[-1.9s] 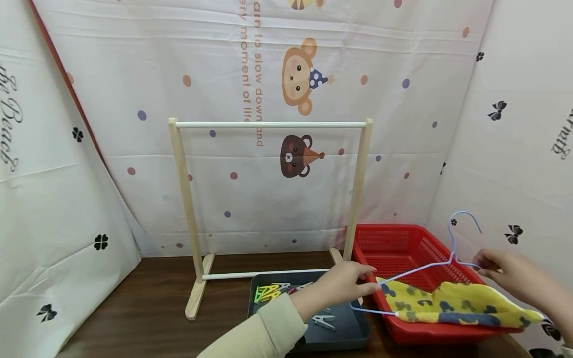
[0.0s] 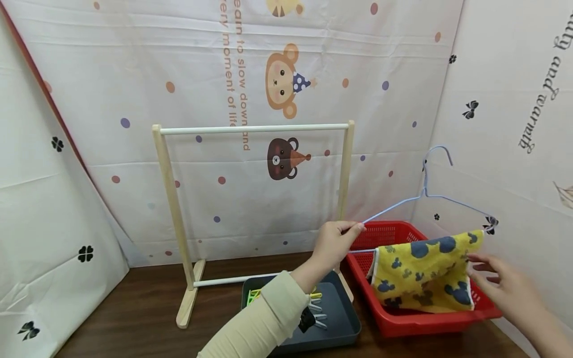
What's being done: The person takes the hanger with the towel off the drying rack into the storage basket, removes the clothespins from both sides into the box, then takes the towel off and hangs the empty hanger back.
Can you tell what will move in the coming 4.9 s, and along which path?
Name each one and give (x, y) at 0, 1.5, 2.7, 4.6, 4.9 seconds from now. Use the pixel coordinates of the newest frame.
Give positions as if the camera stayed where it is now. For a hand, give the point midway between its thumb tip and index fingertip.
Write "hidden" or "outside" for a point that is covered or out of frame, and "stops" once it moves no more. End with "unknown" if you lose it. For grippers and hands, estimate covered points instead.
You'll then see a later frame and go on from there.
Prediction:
light blue wire hanger: (424, 207) (435, 207) (389, 179) (316, 162) (289, 167)
left hand: (368, 229) (361, 232) (335, 202) (256, 184) (227, 188)
right hand: (472, 263) (439, 241) unknown

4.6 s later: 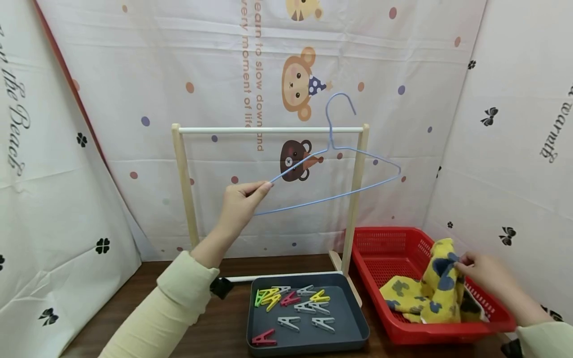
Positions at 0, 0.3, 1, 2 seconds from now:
light blue wire hanger: (330, 164) (303, 169) (226, 169) (202, 188)
left hand: (271, 185) (242, 188) (164, 190) (145, 206)

